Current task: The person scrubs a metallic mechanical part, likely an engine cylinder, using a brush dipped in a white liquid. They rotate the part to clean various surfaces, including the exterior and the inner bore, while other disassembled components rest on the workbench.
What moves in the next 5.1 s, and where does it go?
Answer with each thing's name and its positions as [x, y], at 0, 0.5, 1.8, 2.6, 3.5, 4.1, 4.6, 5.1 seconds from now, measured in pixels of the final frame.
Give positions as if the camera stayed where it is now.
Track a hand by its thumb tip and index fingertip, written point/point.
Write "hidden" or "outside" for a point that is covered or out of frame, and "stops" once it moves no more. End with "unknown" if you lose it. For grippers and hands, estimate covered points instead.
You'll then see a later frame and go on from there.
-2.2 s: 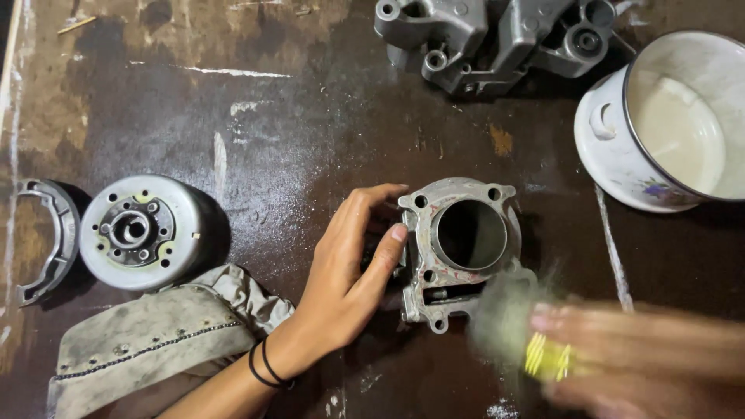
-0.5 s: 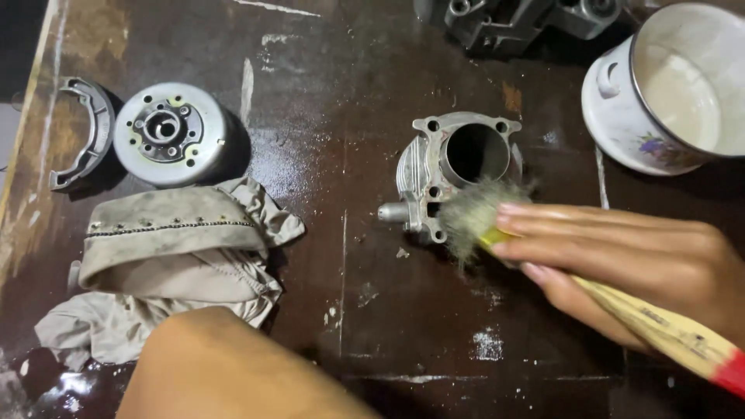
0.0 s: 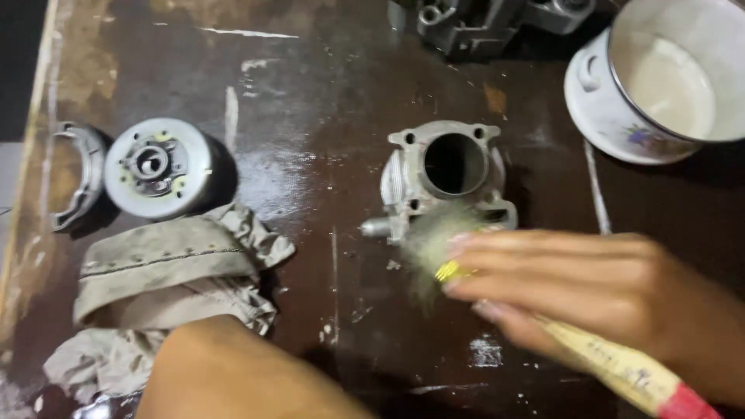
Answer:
grey metal engine cylinder block: [443, 184] [443, 184] [448, 178] [460, 177] [457, 177] [457, 168] stops
wooden-handled paintbrush with yellow ferrule and red tip: [541, 322] [646, 278] [638, 207] [646, 162] [615, 249] [535, 279] [533, 271] [542, 268]
right hand: [492, 313]/[457, 280] [596, 287]/[573, 260] [599, 223]/[571, 188] [610, 189]/[579, 155] [571, 276]/[560, 206] [496, 316]/[490, 258] [496, 315]/[483, 250] [508, 309]/[489, 246]

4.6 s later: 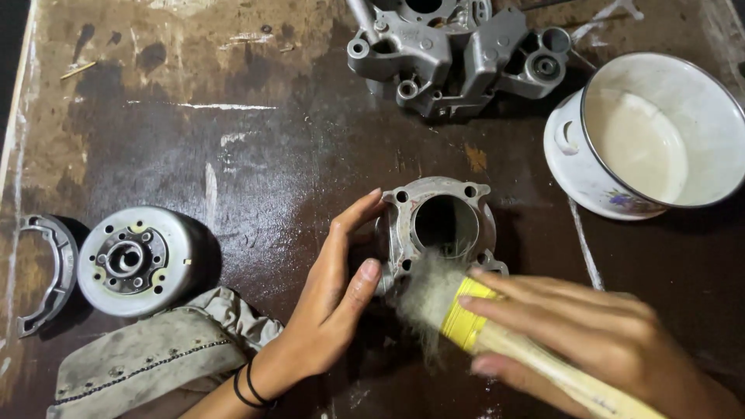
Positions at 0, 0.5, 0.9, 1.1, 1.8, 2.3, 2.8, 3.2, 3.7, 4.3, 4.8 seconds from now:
wooden-handled paintbrush with yellow ferrule and red tip: [520, 350] [528, 348] [541, 373] [594, 360] [598, 299] [625, 263] [710, 132] [667, 199] [613, 296] [603, 355] [522, 389]
left hand: [377, 262]/[373, 195] [376, 264]/[373, 197] [378, 266]/[374, 199] [376, 264]/[372, 199] [377, 262]/[371, 200] [380, 263]/[374, 199] [378, 266]/[370, 203] [378, 267]/[374, 202] [380, 266]/[376, 202] [381, 268]/[375, 204] [406, 286]/[402, 212]
right hand: [490, 397]/[471, 329] [500, 391]/[477, 326] [514, 374]/[487, 316] [572, 376]/[537, 318] [563, 337]/[538, 286] [623, 288]/[591, 246] [645, 150]/[650, 150] [634, 187]/[631, 150] [577, 314]/[555, 276] [560, 347]/[542, 286] [490, 399]/[488, 343]

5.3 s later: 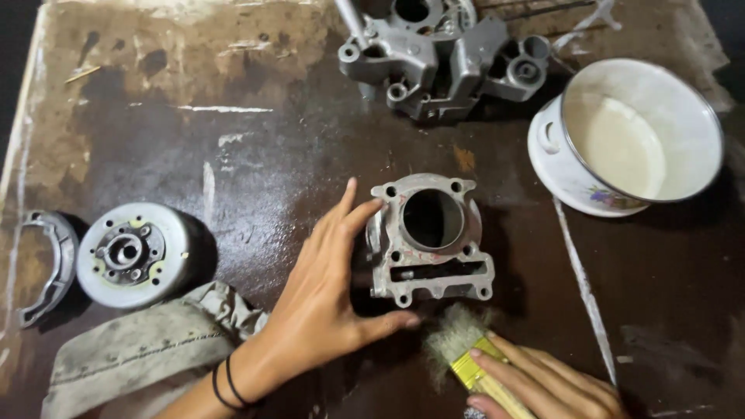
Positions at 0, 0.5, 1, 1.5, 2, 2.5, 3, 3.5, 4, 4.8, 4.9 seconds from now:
grey metal engine cylinder block: [431, 239] [440, 238] [433, 232] [435, 234] [438, 238] [452, 227] [448, 224] [450, 218] [453, 229] [469, 220] [469, 219]
wooden-handled paintbrush with yellow ferrule and red tip: [501, 392] [501, 412] [627, 375] [517, 308] [517, 303] [590, 204] [631, 275] [526, 342] [554, 329] [568, 315] [598, 290]
left hand: [413, 321]/[375, 197] [415, 316]/[438, 152] [420, 310]/[353, 194] [407, 303]/[359, 251] [418, 308]/[361, 268] [441, 227]/[363, 229] [439, 212]/[361, 229] [433, 206]/[366, 222] [419, 197]/[377, 228] [425, 294]/[436, 188] [427, 294]/[443, 196]
right hand: [473, 400]/[480, 350] [481, 410]/[485, 364] [590, 364]/[578, 330] [522, 308]/[503, 254] [515, 301]/[507, 248] [545, 210]/[549, 188] [619, 303]/[585, 218] [524, 302]/[487, 259] [536, 315]/[490, 260] [546, 282]/[513, 232] [556, 284]/[520, 238]

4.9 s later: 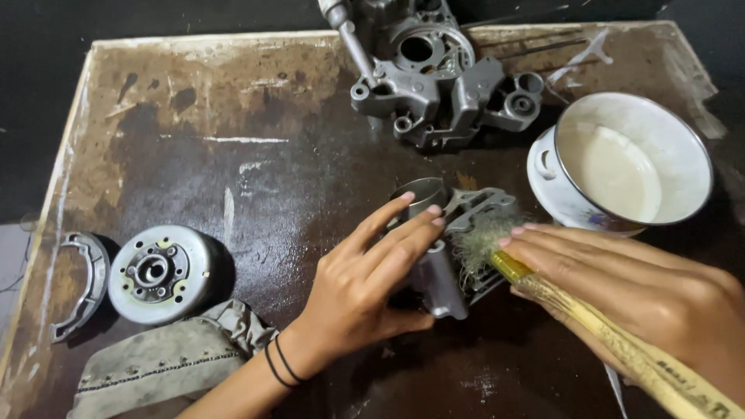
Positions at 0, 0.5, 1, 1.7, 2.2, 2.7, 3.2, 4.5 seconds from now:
grey metal engine cylinder block: [455, 246] [449, 246] [453, 251] [442, 241] [429, 234] [429, 246] [438, 239] [425, 234]
wooden-handled paintbrush with yellow ferrule and red tip: [576, 311] [561, 320] [545, 347] [568, 287] [563, 265] [536, 298] [508, 319] [536, 285]
left hand: [423, 315]/[434, 225] [425, 316]/[426, 227] [418, 316]/[422, 234] [422, 313]/[424, 221] [425, 298]/[398, 200] [423, 309]/[412, 219] [429, 302]/[403, 214] [437, 298]/[398, 213]
right hand: [540, 306]/[504, 262] [535, 308]/[500, 256] [535, 321]/[501, 263] [509, 303]/[490, 243] [490, 260]/[488, 213] [478, 274]/[479, 234] [475, 265]/[478, 224] [481, 273]/[474, 220]

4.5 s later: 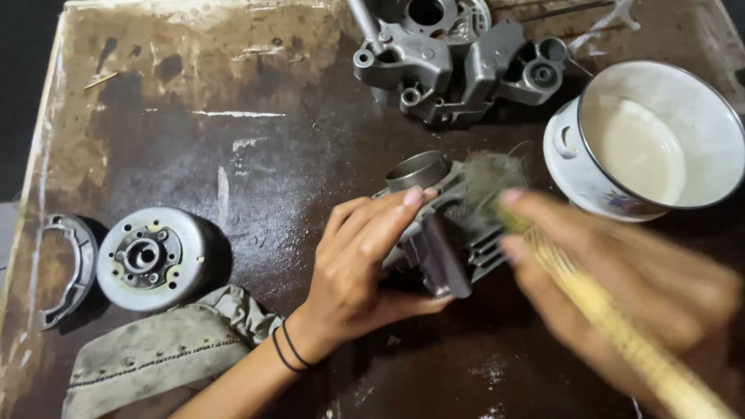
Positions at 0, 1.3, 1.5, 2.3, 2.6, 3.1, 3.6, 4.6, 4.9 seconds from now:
grey metal engine cylinder block: [446, 223] [445, 229] [453, 224] [455, 215] [454, 219] [461, 235] [453, 226] [433, 181] [440, 182]
wooden-handled paintbrush with yellow ferrule and red tip: [573, 283] [583, 273] [545, 346] [567, 346] [638, 300] [589, 305] [597, 265] [505, 356] [466, 365]
left hand: [452, 290]/[413, 198] [438, 296]/[399, 216] [437, 289]/[399, 201] [433, 285]/[395, 192] [436, 290]/[401, 196] [439, 307]/[429, 217] [434, 294]/[408, 198] [414, 244]/[379, 152] [387, 206]/[384, 150]
right hand: [507, 266]/[501, 206] [508, 282]/[497, 226] [552, 318]/[494, 252] [550, 379]/[496, 310] [617, 288]/[562, 238] [554, 317]/[499, 253] [522, 273]/[503, 229] [470, 298]/[454, 276] [463, 318]/[439, 289]

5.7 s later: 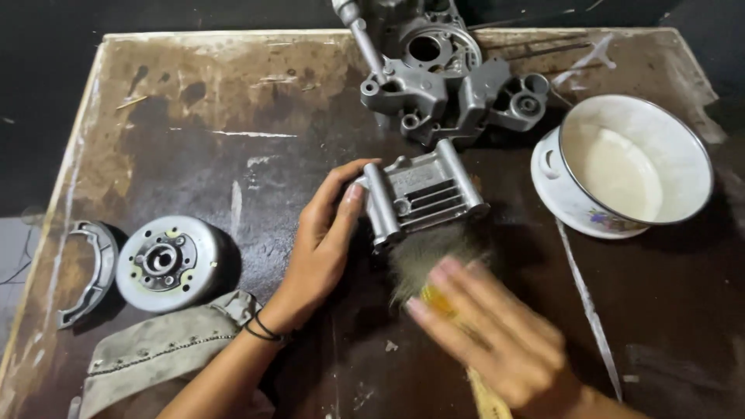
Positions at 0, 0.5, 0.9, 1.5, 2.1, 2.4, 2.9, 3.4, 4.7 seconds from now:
grey metal engine cylinder block: [420, 198] [424, 191] [429, 191] [423, 195] [418, 195] [412, 196] [406, 193] [419, 187] [445, 247]
wooden-handled paintbrush with yellow ferrule and red tip: [468, 353] [445, 350] [461, 334] [682, 227] [661, 159] [656, 176] [516, 329] [477, 328] [677, 344]
left hand: [360, 186]/[377, 163] [361, 182]/[378, 159] [356, 182]/[380, 161] [354, 182]/[376, 163] [351, 183]/[367, 154] [342, 187]/[366, 160] [363, 193]/[362, 162] [419, 239]/[378, 151] [433, 203]/[406, 177]
right hand: [448, 313]/[419, 283] [443, 309]/[409, 286] [453, 308]/[418, 283] [632, 204]/[641, 165] [615, 161]/[617, 153] [606, 172]/[605, 152] [475, 295]/[475, 259] [477, 307]/[435, 284] [619, 334]/[570, 285]

